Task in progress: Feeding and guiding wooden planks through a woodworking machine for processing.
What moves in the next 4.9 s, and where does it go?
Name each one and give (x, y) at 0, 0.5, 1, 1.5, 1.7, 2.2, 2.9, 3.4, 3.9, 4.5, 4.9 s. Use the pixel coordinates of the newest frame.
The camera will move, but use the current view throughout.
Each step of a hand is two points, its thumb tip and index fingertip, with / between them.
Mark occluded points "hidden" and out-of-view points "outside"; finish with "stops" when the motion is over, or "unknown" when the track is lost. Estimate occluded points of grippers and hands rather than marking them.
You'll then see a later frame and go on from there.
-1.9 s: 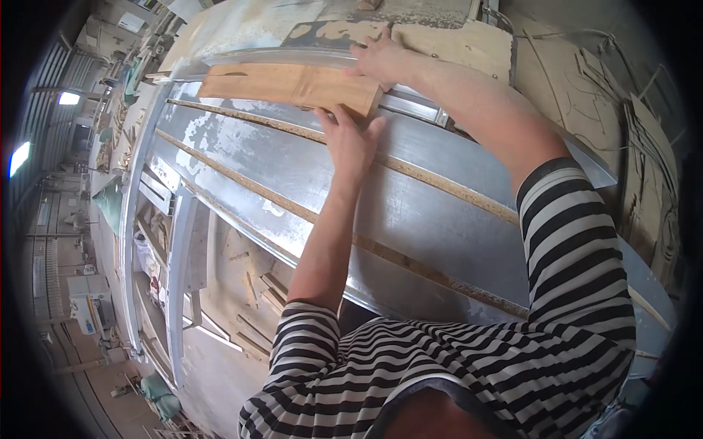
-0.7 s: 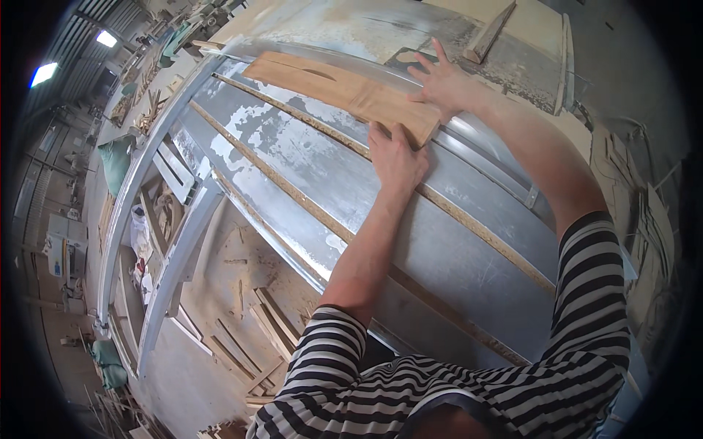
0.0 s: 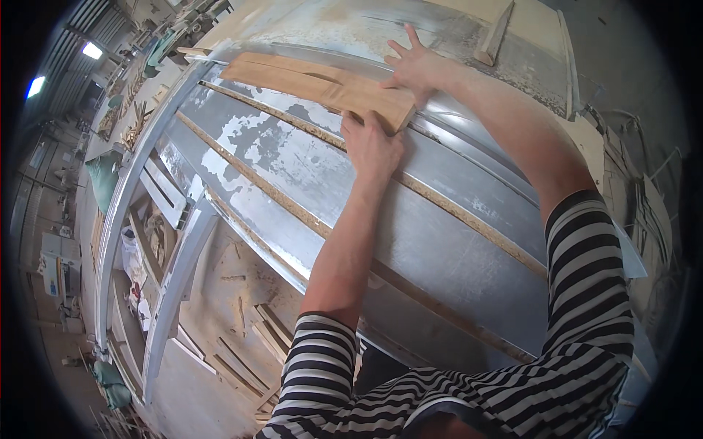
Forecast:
wide orange-brown wooden plank: (319, 87) (300, 79) (286, 76) (263, 75) (255, 76) (214, 115) (225, 138) (345, 283) (353, 203) (514, 260) (535, 190)
narrow pale wooden strip: hidden hidden (293, 62) (260, 60) (246, 59) (237, 58) (228, 94) (339, 371) outside hidden hidden
left hand: (398, 134)/(371, 116) (370, 119)/(341, 103) (348, 112)/(323, 97) (341, 111)/(317, 95) (340, 111)/(315, 95) (252, 170)/(240, 151) (320, 181)/(292, 167) (366, 381)/(347, 370) outside (465, 247)/(438, 234) (506, 178)/(473, 169)
right hand: (426, 107)/(384, 87) (398, 92)/(357, 79) (377, 86)/(338, 74) (331, 73)/(301, 66) (309, 64)/(290, 60) (278, 72)/(279, 58) (294, 124)/(297, 117) (426, 343)/(413, 316) (467, 245)/(458, 211) (567, 314)/(577, 293) (586, 261)/(589, 246)

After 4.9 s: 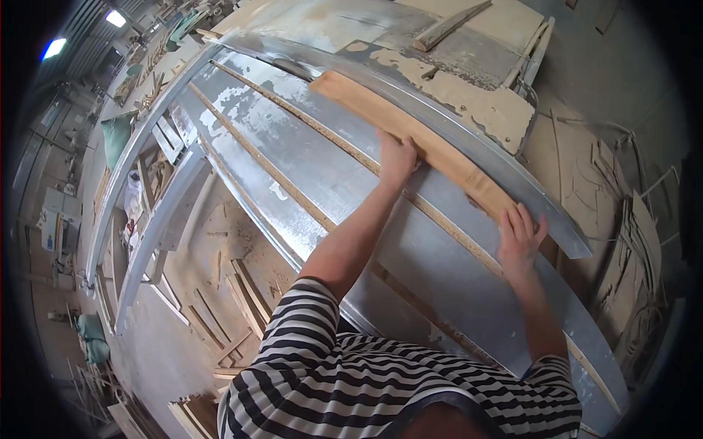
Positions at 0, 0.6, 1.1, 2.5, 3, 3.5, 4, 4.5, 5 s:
wide orange-brown wooden plank: (424, 140) (419, 129) (402, 119) (372, 101) (364, 98) (345, 87) (320, 77) (307, 71) (295, 65)
left hand: (412, 137)/(387, 131) (398, 121)/(362, 122) (381, 109)/(347, 111) (412, 127)/(388, 117) (245, 159)/(224, 163) (237, 166)/(231, 179) stops
right hand: (506, 229)/(506, 211) (515, 198)/(498, 185) (497, 178)/(479, 167) (457, 146)/(426, 122) (451, 136)/(420, 117) (430, 129)/(397, 103) (407, 112)/(373, 89) (387, 101)/(356, 81) (367, 91)/(336, 72)

